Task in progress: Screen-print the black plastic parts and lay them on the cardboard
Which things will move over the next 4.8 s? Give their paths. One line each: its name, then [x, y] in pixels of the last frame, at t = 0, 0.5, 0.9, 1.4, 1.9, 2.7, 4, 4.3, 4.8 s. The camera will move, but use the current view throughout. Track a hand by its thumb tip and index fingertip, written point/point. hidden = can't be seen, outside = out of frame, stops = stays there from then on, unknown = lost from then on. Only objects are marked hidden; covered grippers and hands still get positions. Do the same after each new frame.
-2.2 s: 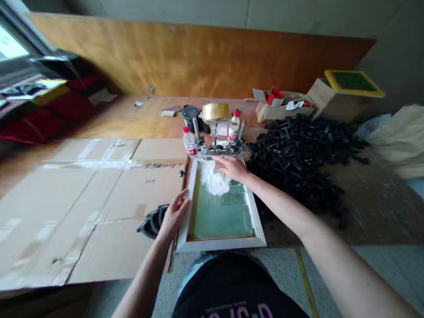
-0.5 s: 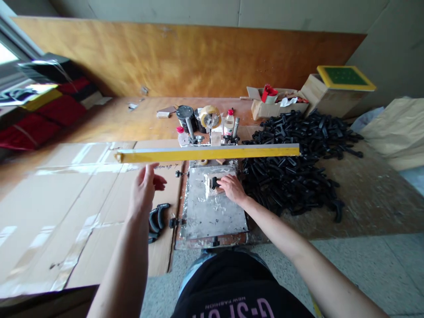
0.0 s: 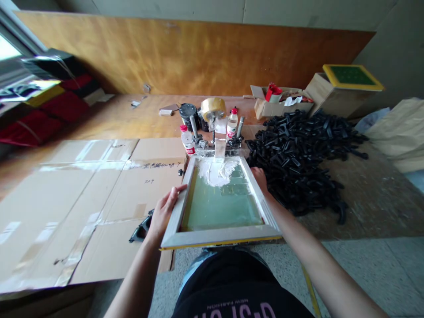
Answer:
screen printing frame: [220, 198] [221, 198] [221, 200] [221, 180] [209, 159] [209, 159] [220, 189] [220, 198] [220, 198]
small wooden squeegee: [220, 149] [215, 175] [217, 185] [219, 143] [219, 143] [219, 143] [219, 143] [217, 155] [215, 178]
curved black plastic part: hidden hidden hidden hidden [203, 197] [139, 242] [133, 238] stops
left hand: [178, 190]/[186, 188] [192, 204]/[189, 197] [191, 203]/[188, 196] [166, 172]/[178, 171] [203, 201]/[209, 203] [144, 235]/[141, 246] [169, 176]/[180, 179] [190, 198]/[187, 192] [191, 199]/[189, 194]
right hand: [243, 173]/[239, 169] [224, 178]/[219, 180] [224, 184]/[220, 186] [242, 147]/[240, 141] [213, 201]/[212, 198] [261, 190]/[261, 188] [247, 166]/[243, 170] [224, 159]/[223, 149] [222, 184]/[221, 187]

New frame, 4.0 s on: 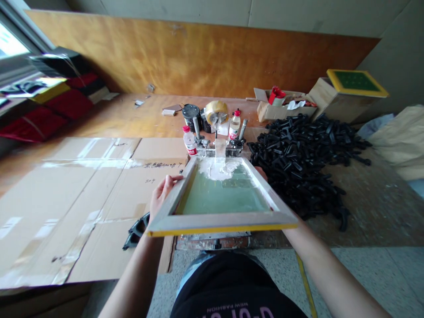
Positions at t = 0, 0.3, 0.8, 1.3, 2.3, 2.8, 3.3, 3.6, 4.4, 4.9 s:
screen printing frame: [221, 192] [221, 201] [221, 200] [221, 201] [219, 158] [219, 158] [221, 192] [220, 200] [221, 201] [230, 153]
small wooden squeegee: [221, 149] [220, 157] [217, 181] [218, 155] [220, 144] [220, 144] [220, 144] [218, 160] [218, 175] [222, 139]
curved black plastic part: hidden hidden hidden hidden [133, 259] [129, 255] [125, 251] stops
left hand: [171, 178]/[182, 180] [191, 200]/[187, 193] [191, 200]/[190, 195] [182, 191]/[186, 188] [140, 251]/[152, 247] [148, 211]/[151, 220] [170, 183]/[184, 182] [192, 204]/[188, 197] [190, 203]/[188, 197] [169, 156]/[181, 156]
right hand: [248, 168]/[244, 172] [226, 161]/[226, 151] [223, 186]/[222, 189] [225, 153]/[224, 144] [255, 189]/[251, 190] [228, 188]/[224, 186] [249, 166]/[245, 162] [221, 164]/[219, 156] [218, 179]/[215, 174] [242, 169]/[241, 166]

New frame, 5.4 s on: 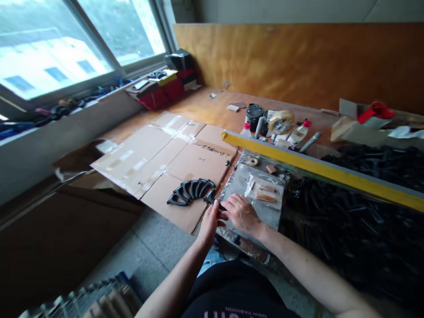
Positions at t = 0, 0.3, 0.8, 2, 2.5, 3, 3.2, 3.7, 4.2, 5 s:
curved black plastic part: [193, 188] [193, 188] [193, 188] [193, 181] [195, 178] [194, 178] stops
curved black plastic part: [186, 190] [186, 190] [186, 190] [186, 182] [188, 178] [187, 178] stops
curved black plastic part: [181, 194] [181, 194] [181, 194] [181, 194] [178, 180] [178, 180] [178, 179] [177, 178] [177, 178] [177, 174]
curved black plastic part: [176, 201] [176, 201] [176, 201] [160, 171] [160, 170] [161, 170] [162, 171] [163, 170] [164, 171] [167, 171]
curved black plastic part: [215, 203] [172, 213] [169, 193] [164, 185] [163, 181] [163, 181] [163, 181] [162, 179] stops
left hand: [217, 201]/[222, 210] [170, 211]/[181, 217] [168, 192]/[171, 201] [176, 185]/[174, 186] [175, 182]/[172, 183] [171, 182]/[172, 182] [171, 184]/[172, 184] [169, 182]/[171, 180] [169, 180]/[170, 175] [183, 187]/[179, 179]
right hand: [224, 210]/[223, 207] [196, 196]/[197, 193] [193, 193]/[194, 190] [182, 186]/[189, 185] [184, 183]/[189, 180] stops

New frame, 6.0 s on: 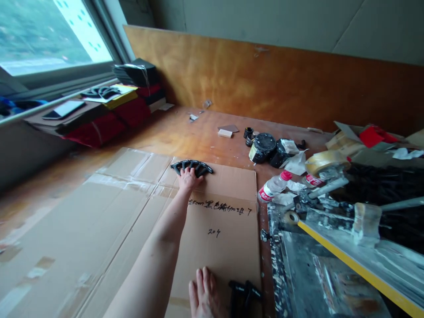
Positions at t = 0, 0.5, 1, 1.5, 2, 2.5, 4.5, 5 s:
screen printing frame: [368, 256] [368, 256] [368, 256] [368, 256] [397, 267] hidden [318, 229] [334, 231]
curved black plastic part: hidden hidden hidden outside [368, 304] hidden hidden outside

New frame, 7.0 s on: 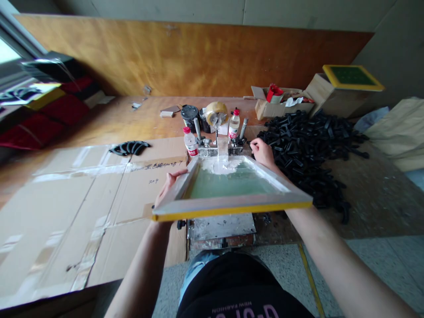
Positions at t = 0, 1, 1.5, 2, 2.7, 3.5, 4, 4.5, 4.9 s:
screen printing frame: [227, 183] [213, 162] [222, 159] [226, 202] [225, 199] [228, 182] [203, 158] stops
small wooden squeegee: [223, 148] [223, 148] [223, 148] [223, 148] [226, 186] [223, 143] stops
curved black plastic part: [177, 207] [177, 207] [177, 207] [177, 207] [177, 207] [177, 207] [177, 207] [173, 206] [167, 199]
curved black plastic part: [167, 210] [167, 210] [167, 210] [167, 210] [167, 210] [167, 210] [167, 210] [167, 210] [156, 202]
curved black plastic part: hidden hidden [225, 184] hidden hidden hidden [220, 187] [140, 236] [136, 226]
right hand: [247, 149]/[246, 146] [274, 192]/[271, 194] [228, 187]/[224, 186] [247, 167]/[249, 173] [230, 187]/[226, 191] [248, 149]/[246, 144] [226, 193]/[225, 191] [175, 216]/[174, 213] [161, 211]/[164, 203]

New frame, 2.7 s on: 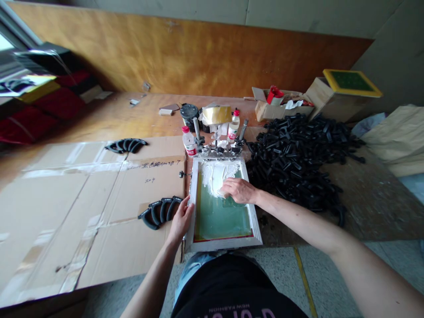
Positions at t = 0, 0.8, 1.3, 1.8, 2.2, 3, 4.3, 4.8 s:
screen printing frame: [223, 201] [226, 184] [202, 159] stops
small wooden squeegee: [224, 188] [223, 144] stops
curved black plastic part: [173, 208] [173, 208] [173, 208] [168, 207] [163, 199] [160, 199] [160, 201] [141, 177]
curved black plastic part: [164, 208] [164, 208] [164, 208] [164, 208] [154, 201] [153, 200] [152, 201] [134, 177]
curved black plastic part: [156, 212] [156, 212] [156, 212] [156, 212] [156, 212] [153, 203] [150, 201] [131, 178]
curved black plastic part: [148, 218] [148, 218] [148, 218] [148, 218] [148, 218] [143, 204] [141, 204] [122, 179]
curved black plastic part: hidden hidden [218, 188] [134, 237] [130, 226] [124, 209] [122, 209] [105, 182]
left hand: [194, 204]/[191, 197] [168, 175]/[182, 173] [206, 194]/[212, 195] [142, 228]/[150, 237] unknown
right hand: [228, 189]/[224, 192] [248, 150]/[245, 146] [223, 194]/[222, 192] [171, 217]/[170, 213] [156, 211]/[160, 203] [154, 209]/[158, 203] [158, 209]/[159, 203] [155, 218]/[155, 207]

